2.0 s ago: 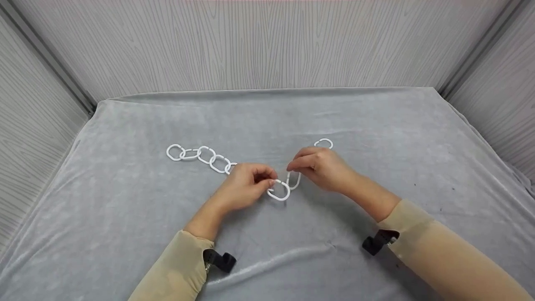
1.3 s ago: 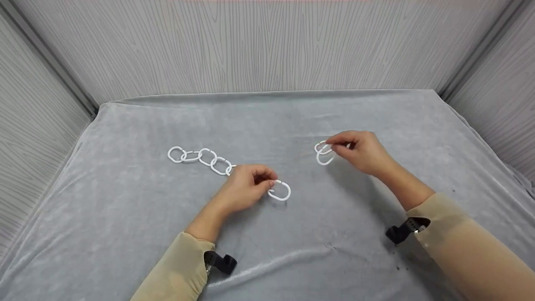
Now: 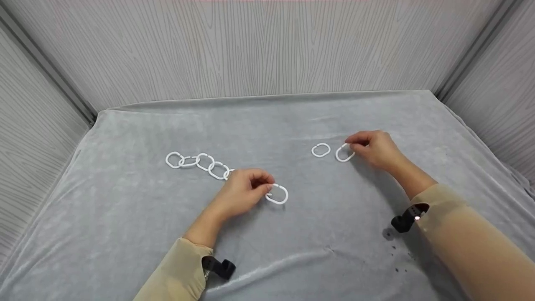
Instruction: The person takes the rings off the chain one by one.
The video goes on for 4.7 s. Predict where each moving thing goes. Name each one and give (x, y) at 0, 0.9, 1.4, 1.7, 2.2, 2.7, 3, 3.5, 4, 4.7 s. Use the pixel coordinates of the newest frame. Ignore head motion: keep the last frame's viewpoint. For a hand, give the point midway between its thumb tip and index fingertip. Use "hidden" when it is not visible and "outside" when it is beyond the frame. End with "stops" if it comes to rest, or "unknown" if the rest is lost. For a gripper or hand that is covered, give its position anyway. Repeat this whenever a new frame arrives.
right hand: (346, 140) (344, 141) (343, 142) (343, 142) (348, 137) (328, 139) (313, 150) (295, 165) (282, 180) (279, 184)

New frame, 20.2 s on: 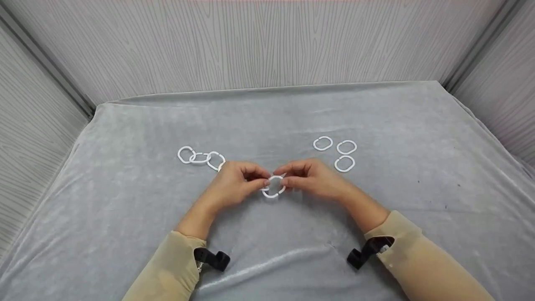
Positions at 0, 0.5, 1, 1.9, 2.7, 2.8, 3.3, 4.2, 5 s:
white plastic ring: (274, 186) (276, 182) (278, 177) (279, 177) (279, 177) (278, 177) (279, 175) (276, 174) (275, 171)
left hand: (267, 177) (259, 166) (260, 172) (261, 177) (260, 176) (260, 176) (260, 173) (257, 164) (258, 163)

